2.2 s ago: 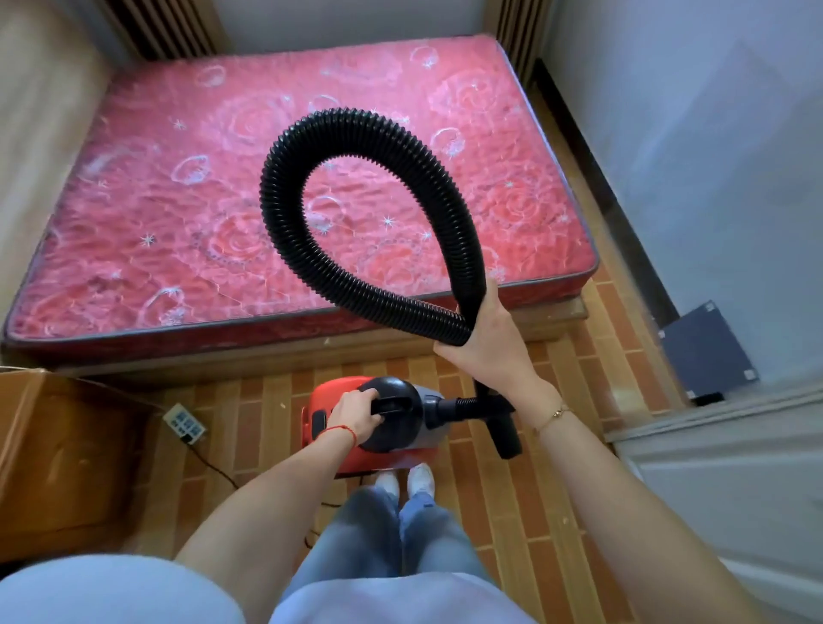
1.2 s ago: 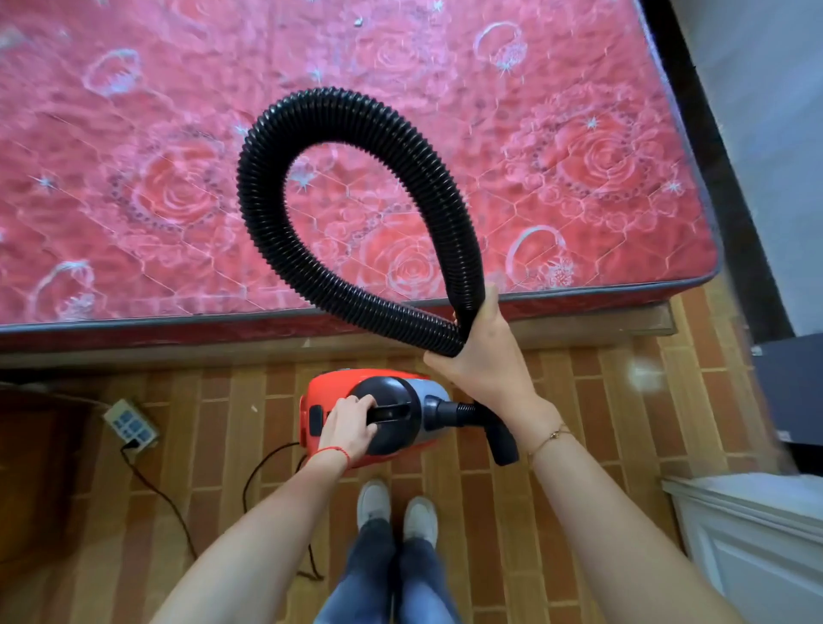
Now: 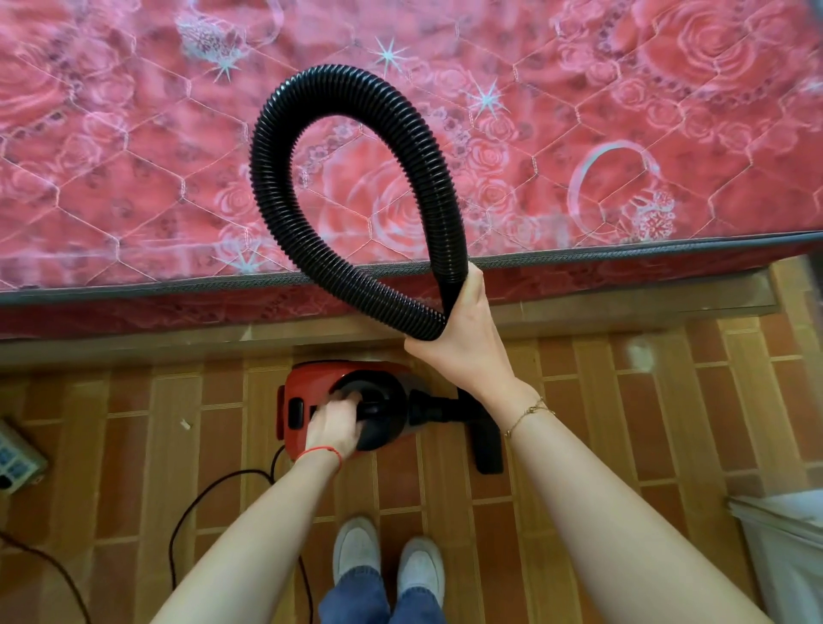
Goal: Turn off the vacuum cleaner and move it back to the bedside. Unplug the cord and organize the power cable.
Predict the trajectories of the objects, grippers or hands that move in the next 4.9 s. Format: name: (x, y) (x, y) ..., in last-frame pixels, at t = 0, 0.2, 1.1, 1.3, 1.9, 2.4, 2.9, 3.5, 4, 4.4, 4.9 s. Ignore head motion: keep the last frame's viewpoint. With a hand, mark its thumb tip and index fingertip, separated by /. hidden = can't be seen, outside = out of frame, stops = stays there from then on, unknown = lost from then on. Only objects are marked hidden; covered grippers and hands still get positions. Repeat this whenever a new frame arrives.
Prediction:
left hand: (358, 418)/(357, 393) (357, 417)/(355, 394) (296, 414)/(287, 362) (229, 435)/(216, 360) unknown
right hand: (408, 338)/(450, 264) (393, 335)/(461, 245) (389, 332)/(452, 257) (361, 351)/(428, 250) unknown

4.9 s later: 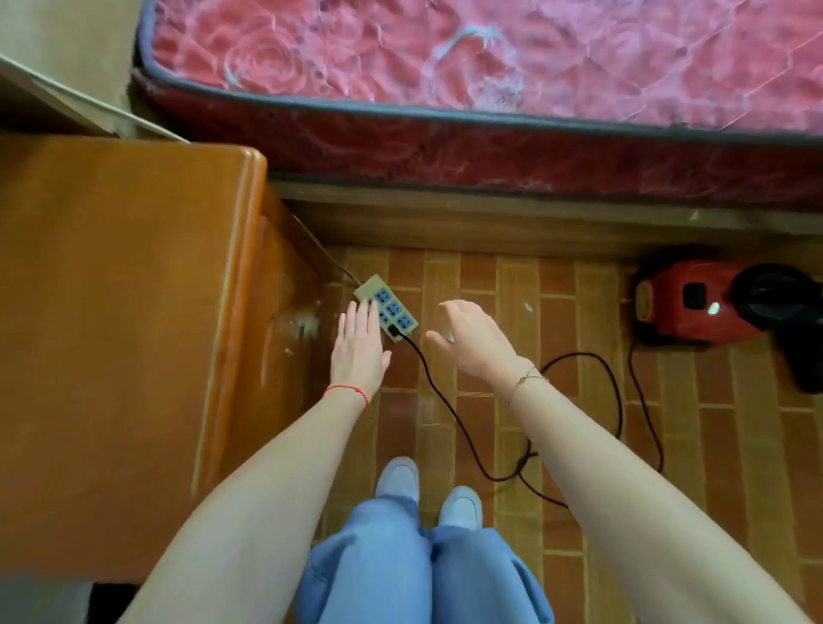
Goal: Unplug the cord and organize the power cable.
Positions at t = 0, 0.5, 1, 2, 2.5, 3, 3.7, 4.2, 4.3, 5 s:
black power cord with plug: (527, 457) (537, 470) (533, 468) (520, 445) (515, 429) (537, 450) (529, 428) (503, 375) (500, 369) (514, 319)
left hand: (390, 343)/(371, 297) (397, 340)/(375, 308) (390, 330)/(373, 303) (392, 312)/(395, 304) (504, 375)/(501, 370) (555, 468)/(562, 405) (525, 460)/(541, 413) (501, 398)/(503, 386) (500, 389)/(501, 384) (577, 348)/(575, 331)
right hand: (428, 331)/(443, 305) (391, 328)/(405, 323) (389, 330)/(393, 325) (424, 301)/(432, 314) (551, 345)/(554, 361) (613, 430)/(607, 446) (595, 450)/(587, 466) (568, 419)/(568, 436) (562, 411)/(565, 431) (671, 406)/(693, 391)

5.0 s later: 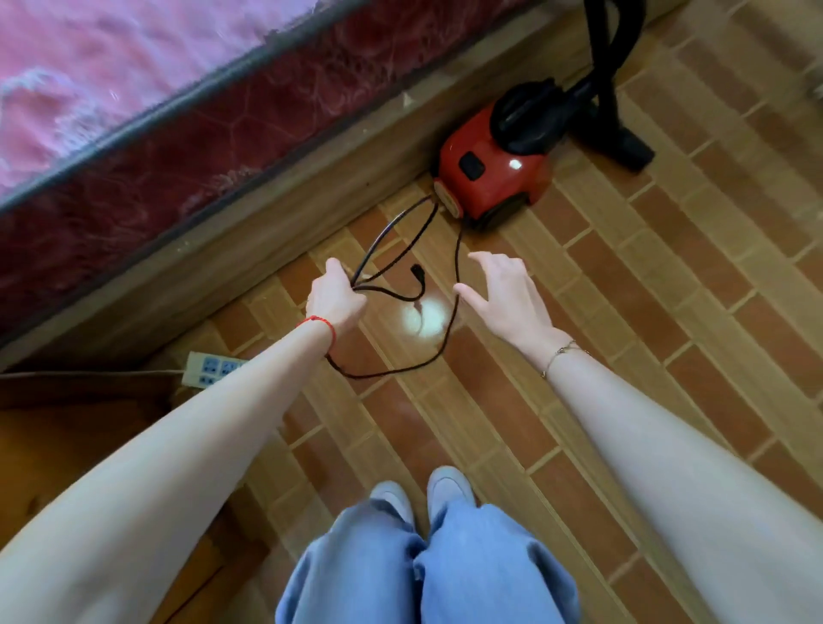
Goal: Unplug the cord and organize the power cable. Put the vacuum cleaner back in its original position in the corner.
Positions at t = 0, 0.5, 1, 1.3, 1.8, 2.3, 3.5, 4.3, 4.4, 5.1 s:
red vacuum cleaner with black hose: (508, 148) (508, 148) (508, 148) (508, 148) (508, 148) (510, 150) (634, 8) outside outside outside
black power cord with plug: (377, 288) (417, 157) (482, 25) (503, 6) (470, 67) (472, 107) outside outside outside outside
left hand: (354, 292)/(347, 278) (374, 156)/(384, 130) (462, 21)/outside outside (532, 34)/(513, 16) (552, 95)/(535, 71) outside outside outside outside
right hand: (458, 282)/(475, 253) (606, 48)/outside outside outside outside outside outside unknown

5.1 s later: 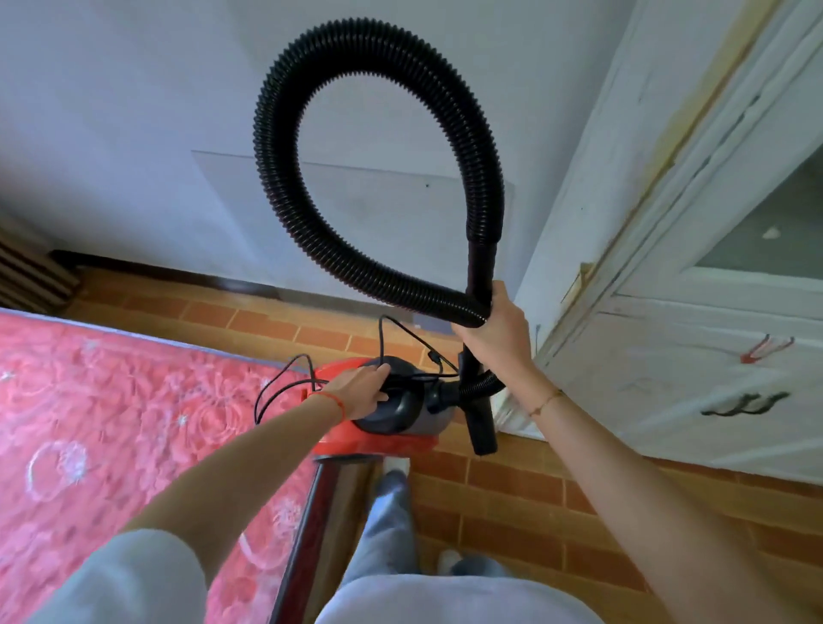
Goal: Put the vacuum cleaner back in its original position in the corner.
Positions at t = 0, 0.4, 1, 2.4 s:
red vacuum cleaner with black hose: (386, 405) (391, 306) (417, 318) (420, 341)
black power cord with plug: (300, 382) (329, 276) (374, 292) (381, 323)
left hand: (382, 395)/(383, 380) (390, 302)/(394, 293) (416, 311)/(420, 305) (422, 338)/(424, 333)
right hand: (450, 313)/(471, 299) (448, 240)/(463, 230) (458, 277)/(465, 268) (455, 310)/(458, 304)

